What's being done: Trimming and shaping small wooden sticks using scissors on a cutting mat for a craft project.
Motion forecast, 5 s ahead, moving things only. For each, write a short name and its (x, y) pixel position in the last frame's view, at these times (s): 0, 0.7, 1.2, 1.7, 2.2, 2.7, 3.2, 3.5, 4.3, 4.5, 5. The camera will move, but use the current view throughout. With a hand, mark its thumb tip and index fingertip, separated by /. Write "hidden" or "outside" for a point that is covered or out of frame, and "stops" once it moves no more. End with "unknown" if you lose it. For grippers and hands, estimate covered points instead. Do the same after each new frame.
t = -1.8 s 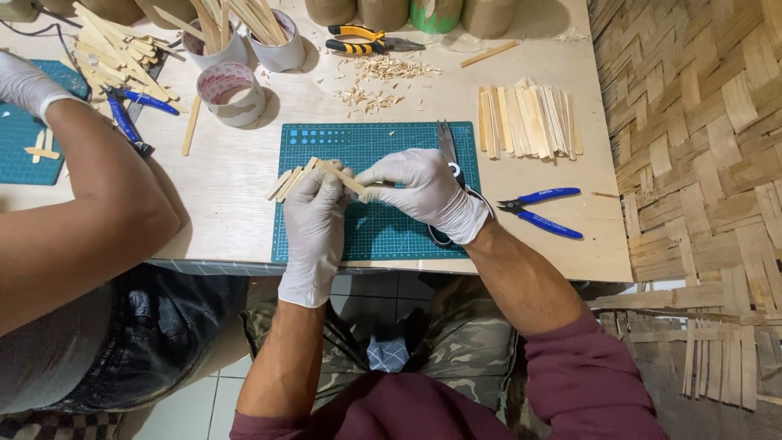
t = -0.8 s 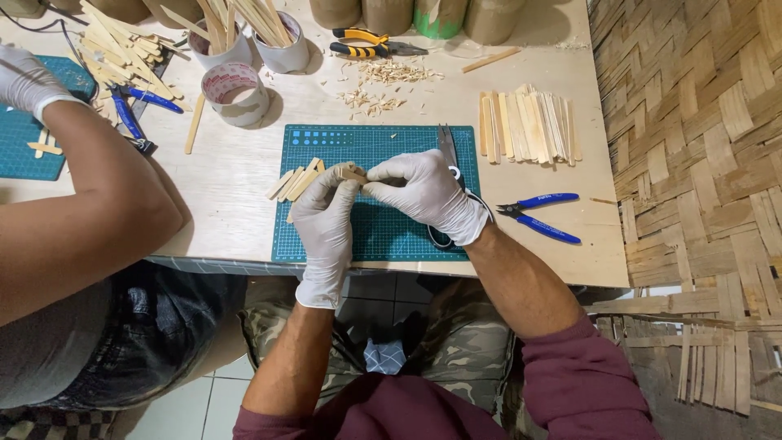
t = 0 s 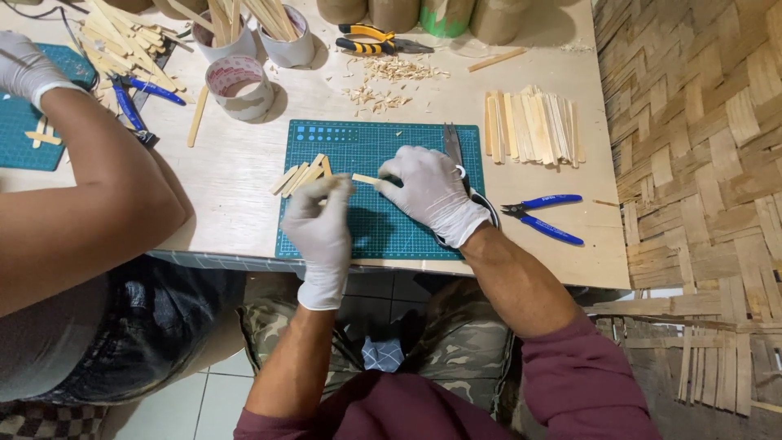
black and white scissors: (461, 174) (461, 174) (461, 174) (460, 179) (477, 183) (485, 252) (475, 290) (475, 285) (443, 287) (444, 288) (447, 293)
short flat wooden stick: (369, 180) (351, 167) (324, 178) stops
small wooden stick piece: (370, 193) (389, 229) (375, 198) (369, 193) (366, 186) (380, 192) (418, 230) (430, 250) (416, 275) (418, 276) hidden
left hand: (353, 179)/(342, 183) (387, 215)/(388, 223) (381, 204)/(376, 203) (375, 200)/(369, 204) (373, 197)/(368, 198) (384, 201)/(377, 208) (419, 237)/(422, 245) (424, 255)/(434, 264) (419, 278)/(418, 297) (419, 279)/(417, 300) (422, 287)/(417, 310)
right hand: (379, 182)/(383, 180) (354, 182)/(351, 172) (428, 209)/(437, 204) (443, 223)/(463, 197) (471, 211)/(465, 184) (497, 319)/(465, 250) (490, 371)/(462, 313) (485, 385)/(456, 271) (430, 345)/(451, 278) (430, 343)/(450, 278) (435, 336)/(453, 279)

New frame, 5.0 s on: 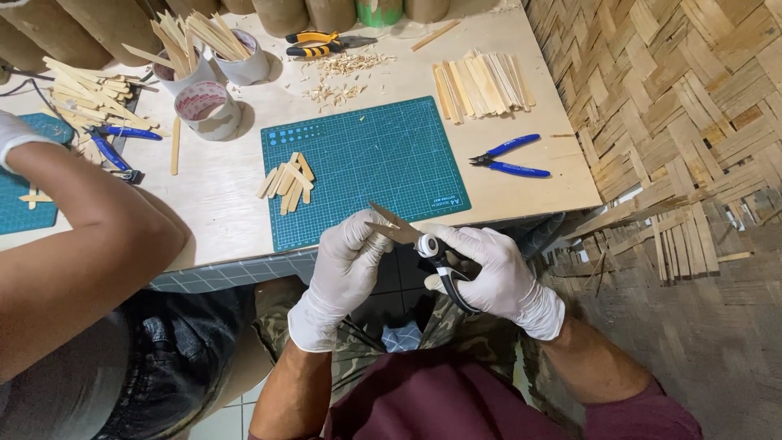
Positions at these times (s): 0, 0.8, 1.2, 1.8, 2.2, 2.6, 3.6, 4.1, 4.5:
black and white scissors: (429, 251) (427, 253) (425, 251) (421, 247) (418, 243) (425, 167) (419, 157) stops
left hand: (391, 231)/(394, 255) (402, 239)/(400, 259) (401, 235)/(400, 258) (402, 235)/(403, 250) (399, 232)/(404, 245) (372, 213)/(380, 216) (283, 170)/(276, 161) (275, 163)/(271, 155) (268, 162)/(266, 167)
right hand: (420, 282)/(424, 227) (413, 282)/(421, 233) (419, 274)/(423, 237) (411, 273)/(414, 233) (411, 267)/(413, 235) (431, 207)/(438, 165) (418, 190)/(425, 164) (492, 108)/(499, 96) (508, 103)/(504, 105)

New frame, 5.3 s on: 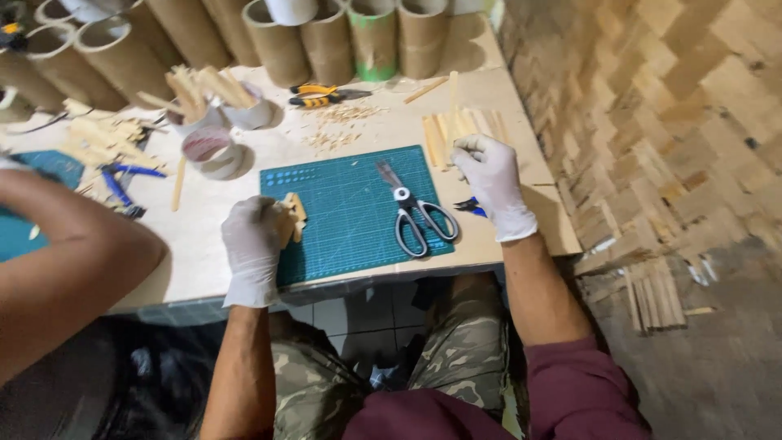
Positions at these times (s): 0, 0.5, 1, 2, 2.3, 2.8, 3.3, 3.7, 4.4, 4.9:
long wooden craft stick: (455, 108) (369, 180) (355, 201) (353, 205) (352, 204) (348, 205) (353, 209) (357, 207) (363, 209) (324, 211)
left hand: (280, 206)/(275, 206) (275, 209)/(274, 212) (275, 208)/(271, 205) (353, 214)/(351, 212) (354, 217)/(350, 215) (355, 220)/(350, 221) (365, 220)/(360, 209) (367, 219)/(362, 208) (373, 221)/(365, 211) (349, 224)/(344, 221)
right hand: (453, 155)/(454, 147) (379, 208)/(382, 207) (366, 228)/(367, 227) (366, 229)/(363, 224) (367, 229)/(361, 225) (354, 231)/(360, 231) (352, 226)/(360, 224) (357, 227)/(362, 225) (357, 222)/(368, 225) (363, 238)/(367, 218)

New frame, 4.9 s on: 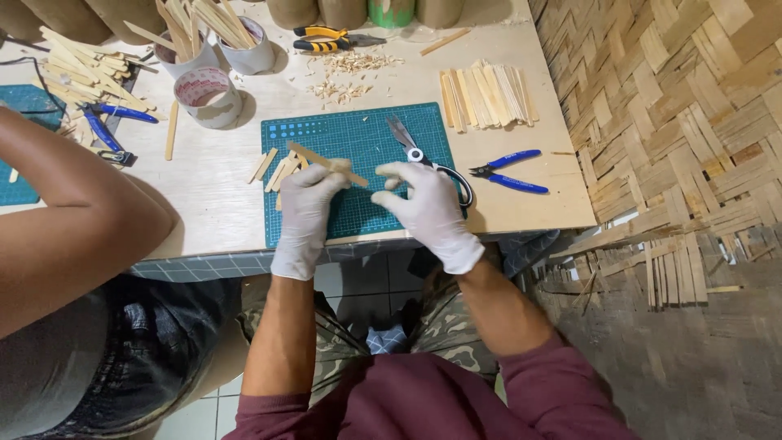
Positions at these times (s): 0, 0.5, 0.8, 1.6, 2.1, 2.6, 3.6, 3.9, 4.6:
black and white scissors: (419, 159) (419, 159) (419, 159) (419, 159) (414, 163) (468, 201) (391, 220) (384, 214) (374, 210)
long wooden craft stick: (328, 164) (323, 173) (336, 174) (334, 163) (354, 167) stops
left hand: (355, 179)/(350, 177) (344, 187)/(344, 185) (345, 190)/(351, 164) (336, 183)/(346, 184) (345, 190)/(352, 185) (345, 190)/(355, 190) (349, 193)/(360, 199) (350, 195)/(358, 201) (349, 197)/(354, 210)
right hand: (371, 196)/(375, 174) (365, 198)/(365, 200) (365, 207)/(367, 210) (424, 205)/(434, 183) (426, 195)/(434, 163) (471, 231)/(452, 192) (397, 262)/(399, 218) (393, 252)/(395, 212) (378, 241)/(383, 217)

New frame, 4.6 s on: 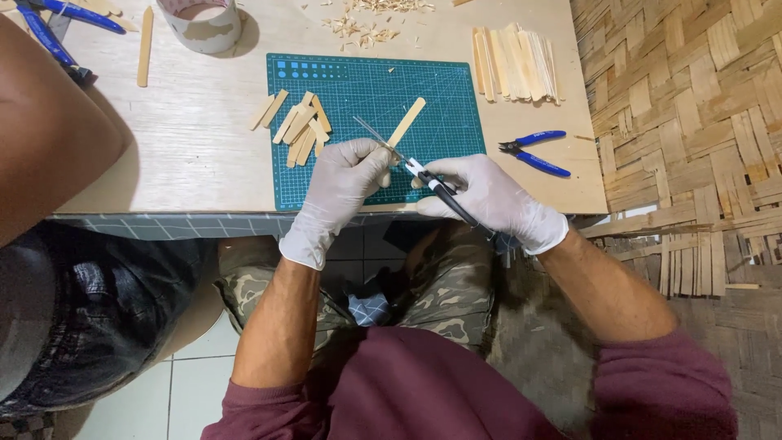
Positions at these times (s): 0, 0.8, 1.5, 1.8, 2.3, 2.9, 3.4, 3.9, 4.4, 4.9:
black and white scissors: (422, 174) (420, 173) (416, 162) (417, 162) (419, 165) (417, 159) (447, 115) (451, 107) stops
left hand: (390, 155)/(394, 171) (390, 154)/(392, 173) (390, 158)/(395, 164) (390, 156)/(395, 160) (392, 161)/(397, 166) (386, 152)/(394, 155) (365, 129)/(378, 136) (368, 134)/(381, 139) (364, 130)/(377, 135) (367, 129)/(368, 125)
right hand: (419, 208)/(419, 183) (420, 208)/(419, 186) (414, 188)/(411, 179) (416, 190)/(410, 178) (411, 194)/(412, 187) (413, 180)/(413, 179) (442, 152)/(463, 124) (416, 76)/(403, 76) (317, 18)/(312, 12) (286, 16)/(289, 8)

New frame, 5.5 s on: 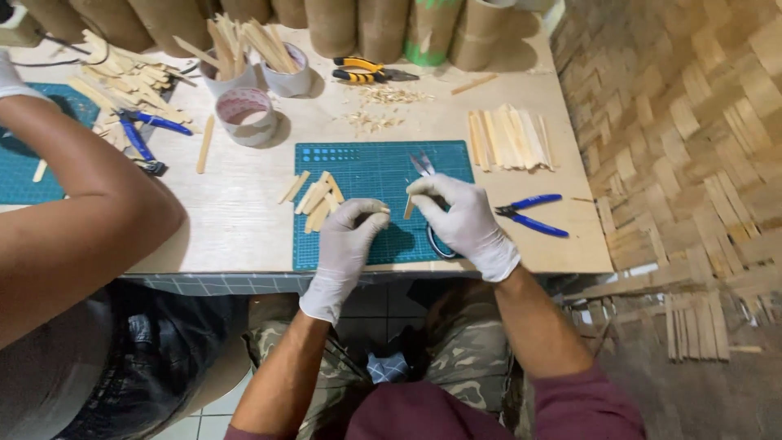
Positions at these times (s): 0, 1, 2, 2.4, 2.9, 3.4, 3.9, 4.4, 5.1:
black and white scissors: (428, 175) (428, 175) (428, 175) (428, 175) (428, 175) (428, 175) (428, 175) (428, 175) (426, 197)
small wooden stick piece: (384, 210) (401, 200) (399, 202) (401, 201) (386, 199) (378, 202) (383, 204) (372, 223) (369, 228)
short round-ended wooden stick: (409, 205) (406, 200) (401, 205) (401, 206) (392, 204) (383, 201) stops
left hand: (393, 219)/(388, 215) (406, 207)/(399, 197) (402, 210)/(396, 206) (404, 208)/(400, 196) (391, 196)/(384, 190) (387, 204)/(380, 198) (393, 215)/(386, 206) (378, 225)/(370, 217) (374, 234)/(370, 234)
right hand: (414, 199)/(409, 194) (414, 198)/(406, 196) (399, 209)/(405, 201) (400, 212)/(405, 204) (397, 212)/(405, 202) (386, 213)/(387, 200) (383, 219)/(389, 212) (398, 233)/(406, 215) (436, 230)/(444, 198)

